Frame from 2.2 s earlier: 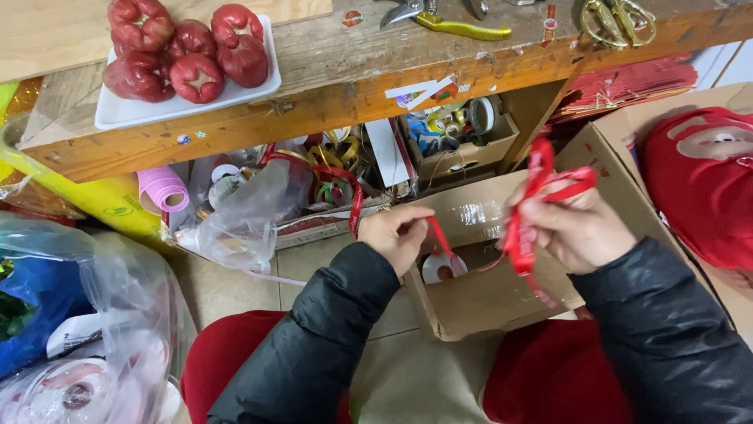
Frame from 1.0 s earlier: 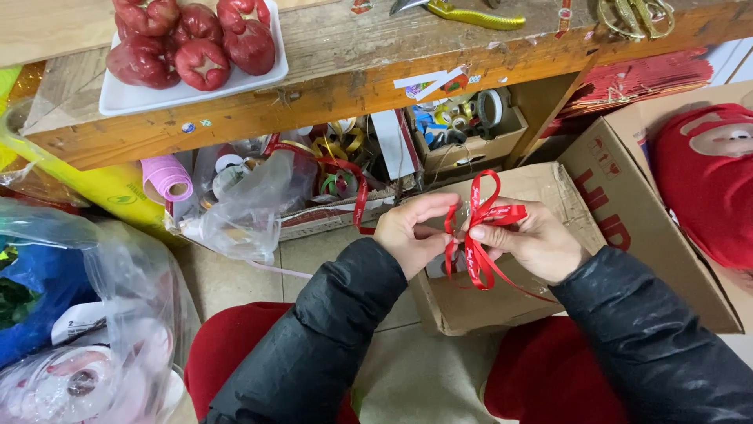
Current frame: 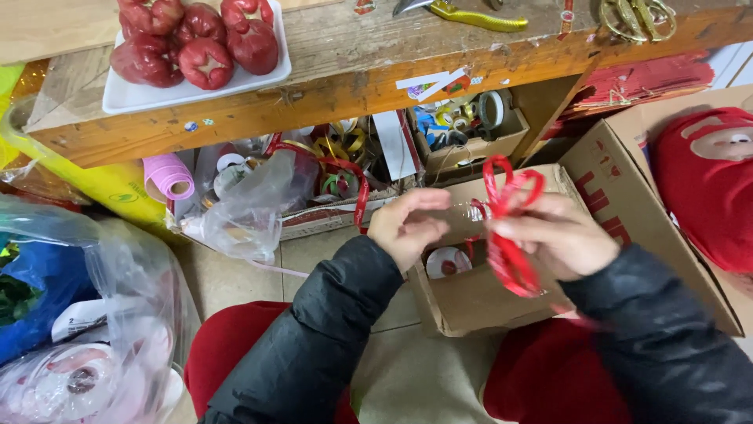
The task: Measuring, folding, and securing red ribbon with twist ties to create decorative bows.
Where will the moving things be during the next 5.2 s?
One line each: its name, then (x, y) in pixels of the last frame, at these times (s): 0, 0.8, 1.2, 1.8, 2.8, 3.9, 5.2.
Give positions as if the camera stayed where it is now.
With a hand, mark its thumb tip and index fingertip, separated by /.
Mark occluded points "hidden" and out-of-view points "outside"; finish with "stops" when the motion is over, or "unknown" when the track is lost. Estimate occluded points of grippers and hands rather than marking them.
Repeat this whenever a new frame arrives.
red printed ribbon bow: (506, 221) (626, 248) (580, 283) (568, 279) (525, 216) (492, 222) (472, 231)
left hand: (446, 227)/(450, 196) (460, 284)/(460, 281) (491, 238)/(519, 263) (436, 235)/(431, 233) (434, 214)/(443, 199) (460, 232)/(460, 201) (473, 235)/(478, 196)
right hand: (493, 232)/(488, 230) (630, 259)/(611, 259) (583, 295)/(574, 294) (560, 290)/(566, 290) (521, 216)/(520, 212) (485, 233)/(476, 222) (451, 225)/(458, 224)

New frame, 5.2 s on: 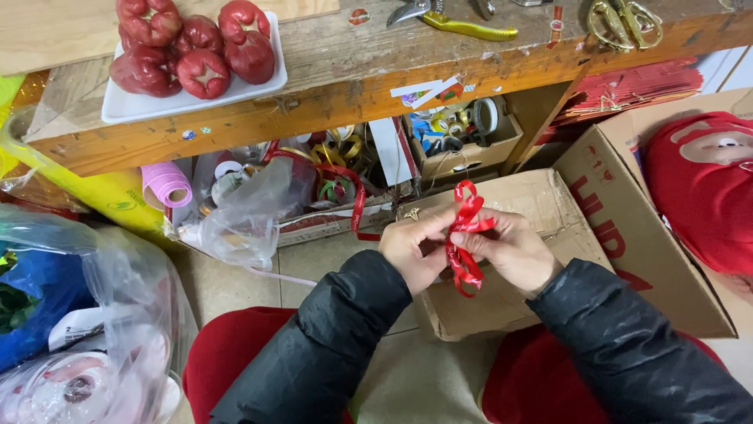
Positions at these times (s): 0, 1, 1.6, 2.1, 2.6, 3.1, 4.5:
red printed ribbon bow: (465, 233) (501, 220) (487, 229) (479, 230) (478, 230) (466, 234) (659, 228)
left hand: (466, 237)/(470, 199) (441, 218)/(448, 212) (453, 239)/(454, 208) (448, 236)/(456, 205) (447, 234)/(457, 202) (451, 234)/(455, 209) (453, 293)/(453, 297)
right hand: (445, 228)/(451, 227) (484, 224)/(484, 224) (469, 233)/(467, 226) (470, 233)/(463, 221) (470, 231)/(463, 219) (445, 231)/(449, 225) (644, 239)/(644, 260)

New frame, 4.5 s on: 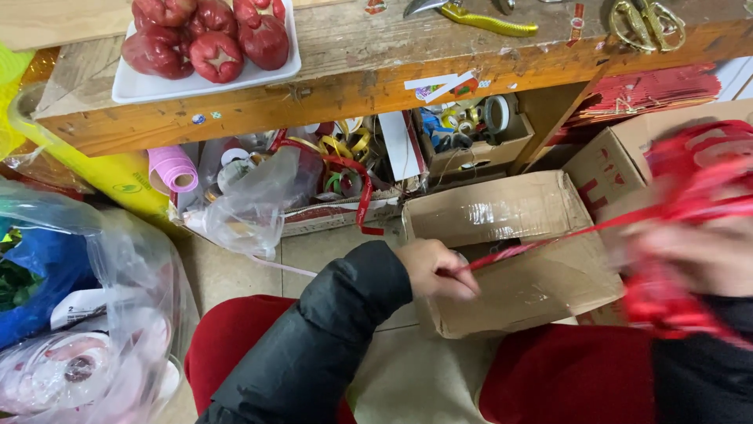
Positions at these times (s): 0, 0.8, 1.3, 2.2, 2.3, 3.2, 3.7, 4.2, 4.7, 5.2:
red printed ribbon bow: (676, 236) (540, 239) (533, 235) (510, 234) (510, 234) (509, 228) (494, 234) (483, 234) (500, 216) (564, 211)
left hand: (463, 292)/(462, 295) (448, 212)/(459, 195) (436, 231)/(437, 232) (427, 202)/(441, 165) (428, 197)/(447, 177) (463, 235)/(465, 208) (458, 238)/(466, 209) (469, 240)/(468, 210) (463, 241)/(464, 177) (442, 223)/(449, 219)
right hand: (658, 246)/(656, 267) (550, 253)/(544, 218) (554, 225)/(552, 221) (490, 238)/(494, 239) (489, 238)/(493, 238) (505, 231)/(500, 216) (476, 237)/(478, 229) (464, 234)/(470, 229) (482, 209)/(486, 210) (554, 208)/(543, 202)

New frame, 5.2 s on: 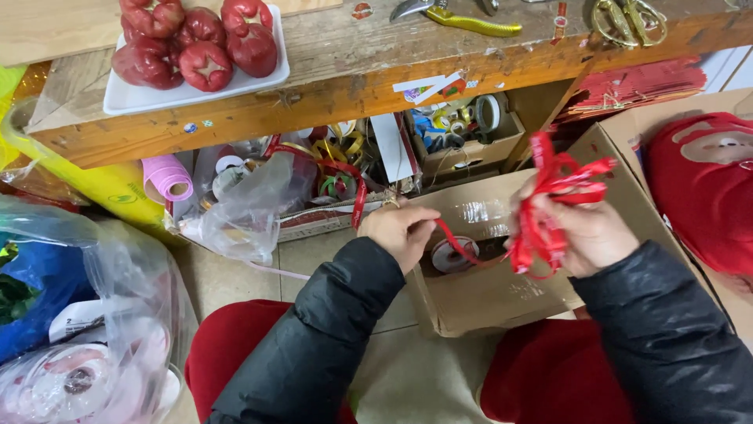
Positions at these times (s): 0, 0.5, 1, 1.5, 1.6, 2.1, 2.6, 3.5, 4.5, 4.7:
red printed ribbon bow: (547, 206) (491, 227) (476, 231) (464, 232) (463, 232) (467, 230) (504, 277) (701, 156) (527, 216) (537, 207)
left hand: (430, 223)/(437, 218) (442, 229)/(443, 207) (445, 238)/(450, 210) (445, 237)/(447, 207) (453, 233)/(450, 205) (457, 231)/(452, 200) (456, 223)/(471, 246) (290, 170)/(281, 149) (443, 224)/(445, 211) (382, 192)/(381, 192)
right hand: (536, 204)/(525, 198) (472, 226)/(474, 221) (458, 234)/(462, 226) (448, 230)/(452, 226) (445, 230)/(448, 224) (440, 229)/(444, 228) (486, 287)/(470, 280) (689, 149)/(693, 139) (534, 202)/(532, 183) (560, 184)/(547, 174)

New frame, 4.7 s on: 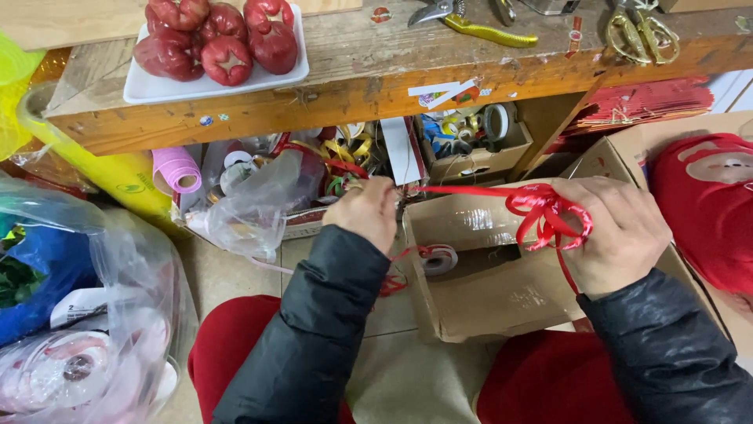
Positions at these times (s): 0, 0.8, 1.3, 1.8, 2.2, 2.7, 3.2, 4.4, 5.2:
red printed ribbon bow: (546, 214) (497, 225) (503, 221) (487, 233) (482, 233) (477, 233) (512, 224) (481, 236) (603, 189)
left hand: (392, 193)/(391, 192) (459, 239)/(465, 216) (455, 236)/(461, 213) (476, 246)/(471, 235) (472, 252)/(470, 242) (470, 246)/(465, 239) (461, 234)/(464, 211) (462, 246)/(466, 218) (446, 241)/(452, 235)
right hand: (570, 192)/(558, 182) (484, 226)/(489, 221) (489, 222)/(495, 223) (475, 231)/(478, 229) (464, 221)/(473, 237) (473, 228)/(474, 224) (503, 230)/(495, 211) (468, 241)/(472, 230) (582, 194)/(575, 193)

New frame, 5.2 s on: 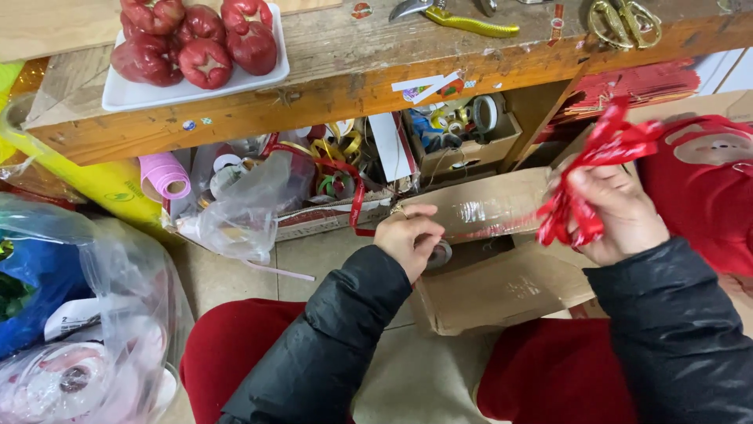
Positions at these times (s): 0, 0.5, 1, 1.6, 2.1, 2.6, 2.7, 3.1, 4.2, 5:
red printed ribbon bow: (588, 177) (499, 223) (490, 228) (465, 237) (465, 236) (457, 230) (456, 229) (452, 226) (340, 182) (337, 179)
left hand: (436, 236)/(442, 229) (442, 226)/(446, 215) (448, 245)/(447, 212) (444, 242)/(448, 213) (447, 246)/(452, 212) (458, 231)/(440, 221) (456, 230)/(440, 220) (449, 227)/(439, 215) (340, 182)/(333, 183) (336, 168)/(335, 170)
right hand: (567, 182)/(560, 182) (480, 228)/(474, 219) (468, 237)/(461, 219) (452, 241)/(451, 229) (445, 233)/(448, 229) (441, 227)/(443, 212) (443, 225)/(444, 217) (448, 222)/(452, 217) (455, 232)/(456, 226) (412, 256)/(412, 251)

